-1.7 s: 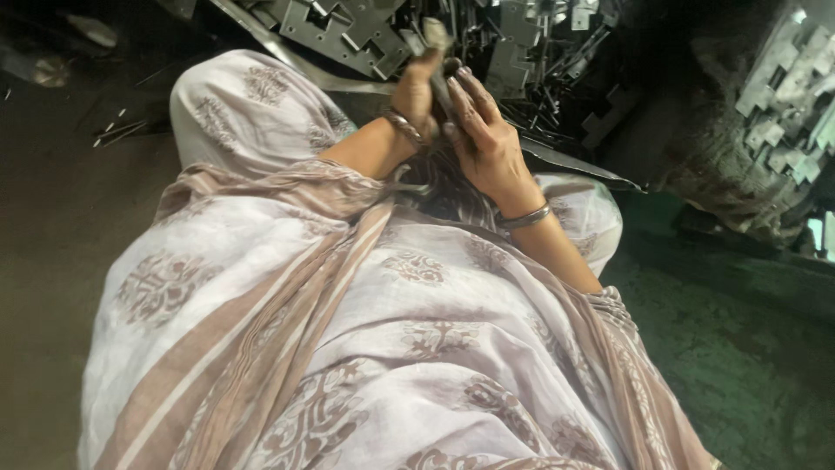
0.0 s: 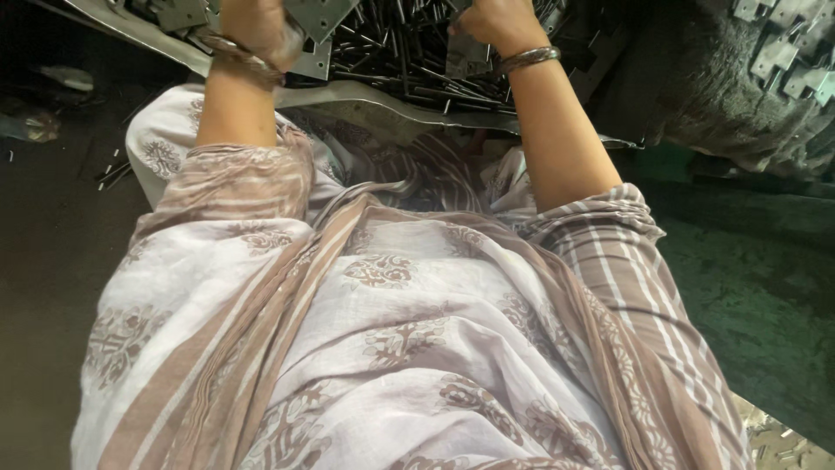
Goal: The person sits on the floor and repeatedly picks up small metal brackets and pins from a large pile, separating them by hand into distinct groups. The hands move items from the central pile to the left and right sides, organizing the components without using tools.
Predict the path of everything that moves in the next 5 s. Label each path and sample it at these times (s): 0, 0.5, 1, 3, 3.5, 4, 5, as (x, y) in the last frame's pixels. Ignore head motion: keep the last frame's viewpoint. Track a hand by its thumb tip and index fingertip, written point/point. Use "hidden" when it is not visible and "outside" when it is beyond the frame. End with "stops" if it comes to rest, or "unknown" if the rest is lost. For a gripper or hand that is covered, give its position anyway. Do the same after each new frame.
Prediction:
notched metal hinge leaf: hidden hidden hidden hidden outside (424, 65) hidden

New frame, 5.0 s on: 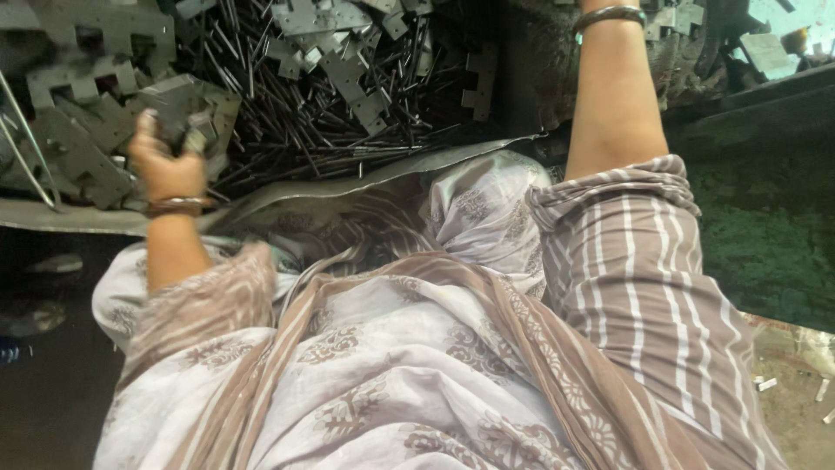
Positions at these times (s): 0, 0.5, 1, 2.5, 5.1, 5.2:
notched metal hinge leaf: hidden hidden (288, 92) (319, 104) hidden hidden
notched metal hinge leaf: hidden hidden (352, 58) (349, 108) hidden hidden
notched metal hinge leaf: hidden hidden hidden hidden (262, 71) (239, 82)
left hand: (182, 130)/(170, 112) (283, 154)/(280, 128) (260, 94)/(267, 74) (326, 112)/(312, 97) (245, 88)/(247, 67) (245, 77)/(250, 69)

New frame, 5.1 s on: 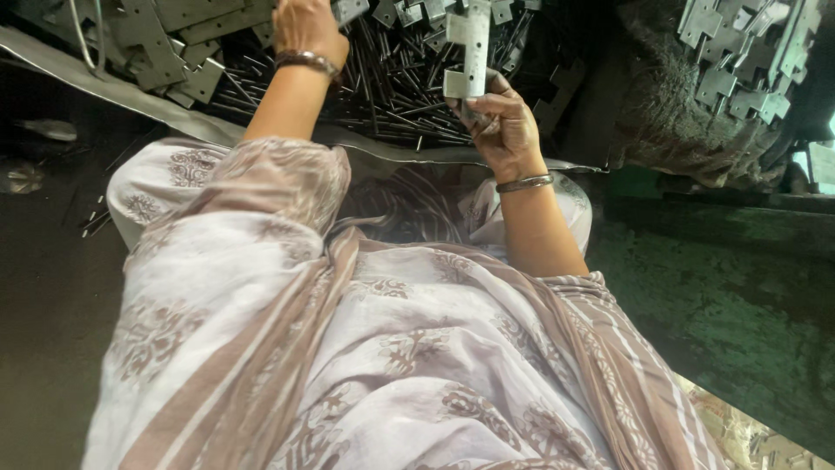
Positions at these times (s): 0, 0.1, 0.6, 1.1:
notched metal hinge leaf: (470, 48) (465, 48) (388, 118) (450, 74)
notched metal hinge leaf: (347, 10) (323, 14) (369, 93) (438, 56)
left hand: (324, 21)/(333, 1) (331, 11)/(338, 5) (377, 61)/(396, 64) (280, 7)/outside
right hand: (472, 100)/(474, 64) (467, 102)/(470, 65) (407, 144)/(394, 102) (474, 107)/(461, 65)

